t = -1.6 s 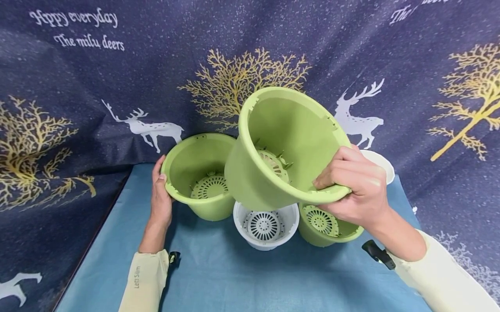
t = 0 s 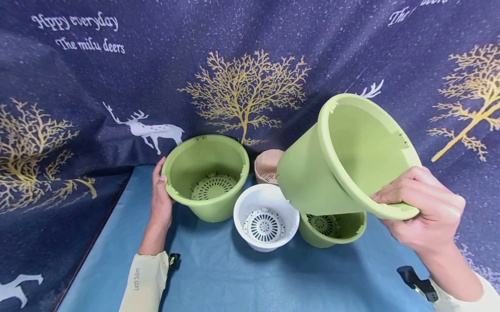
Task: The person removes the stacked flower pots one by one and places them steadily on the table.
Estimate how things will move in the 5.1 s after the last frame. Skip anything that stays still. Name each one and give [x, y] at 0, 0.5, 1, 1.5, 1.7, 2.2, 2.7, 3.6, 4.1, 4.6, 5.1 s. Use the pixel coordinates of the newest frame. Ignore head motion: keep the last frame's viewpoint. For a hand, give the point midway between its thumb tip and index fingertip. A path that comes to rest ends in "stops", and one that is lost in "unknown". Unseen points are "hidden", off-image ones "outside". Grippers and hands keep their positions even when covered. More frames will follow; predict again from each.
large green flower pot: [347, 159] [363, 164] [380, 168] [395, 172] [400, 175] [416, 184] [426, 191] hidden hidden hidden [429, 220]

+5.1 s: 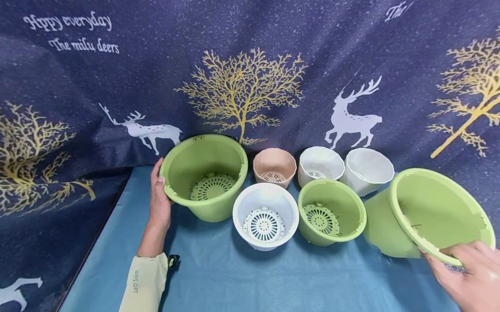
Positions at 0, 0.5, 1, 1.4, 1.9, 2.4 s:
large green flower pot: [428, 218] [418, 216] [413, 216] stops
right hand: [435, 255] [423, 253] [417, 252] [414, 251] stops

